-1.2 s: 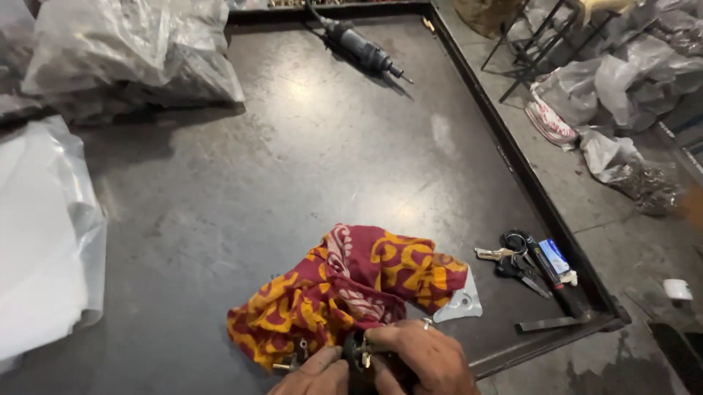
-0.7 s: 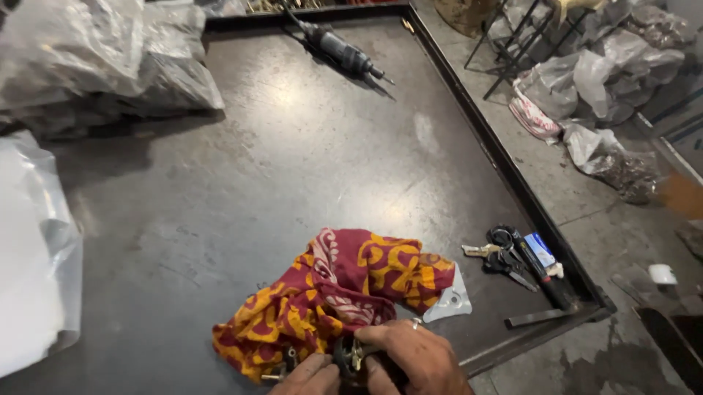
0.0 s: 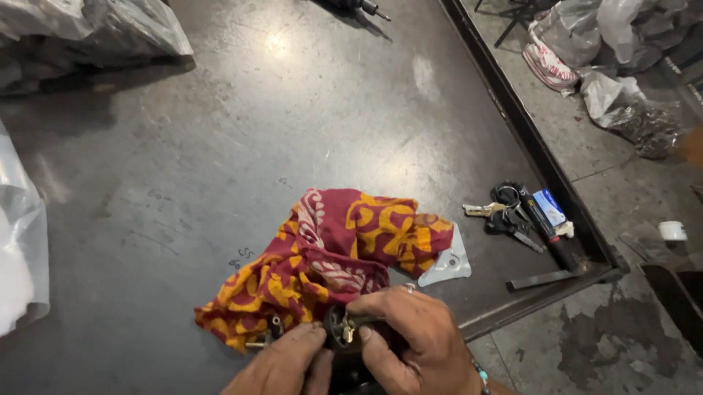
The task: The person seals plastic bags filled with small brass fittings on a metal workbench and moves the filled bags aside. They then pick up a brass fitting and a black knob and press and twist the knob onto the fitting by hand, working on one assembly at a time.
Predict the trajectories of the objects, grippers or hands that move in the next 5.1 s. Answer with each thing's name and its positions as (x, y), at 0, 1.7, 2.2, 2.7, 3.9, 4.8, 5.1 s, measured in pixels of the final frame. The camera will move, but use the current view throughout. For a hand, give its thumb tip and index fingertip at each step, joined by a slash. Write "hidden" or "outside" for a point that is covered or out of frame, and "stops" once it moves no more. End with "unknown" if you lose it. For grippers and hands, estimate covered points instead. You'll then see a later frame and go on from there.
black knob: (335, 328) outside outside outside outside outside outside
brass fitting: (349, 329) outside outside outside outside outside outside
left hand: (324, 351)/(313, 331) outside outside outside outside outside outside
right hand: (368, 333)/(360, 309) outside outside outside outside outside outside

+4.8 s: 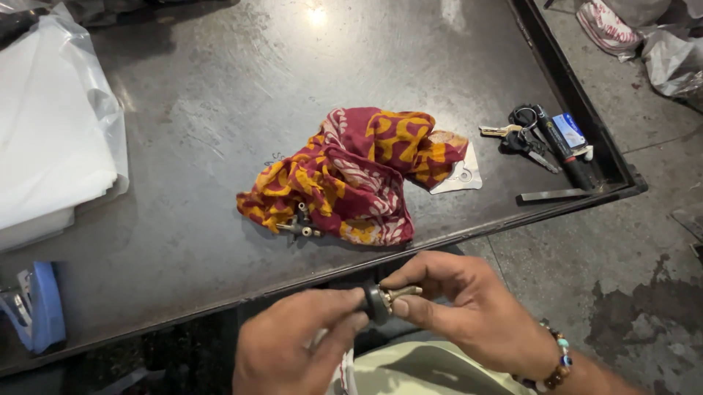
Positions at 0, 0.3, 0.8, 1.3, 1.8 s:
black knob: (375, 304) (358, 308) (367, 290) (360, 291) (337, 277)
brass fitting: (400, 296) (376, 304) (393, 286) (387, 287) (374, 270)
left hand: (357, 320)/(352, 298) (340, 308)/(350, 296) (348, 304)/(344, 281) (347, 309)/(344, 292) (326, 295)/(316, 273)
right hand: (399, 308)/(388, 292) (392, 317)/(384, 299) (394, 294)/(383, 276) (399, 284)/(385, 282) (402, 277)/(388, 254)

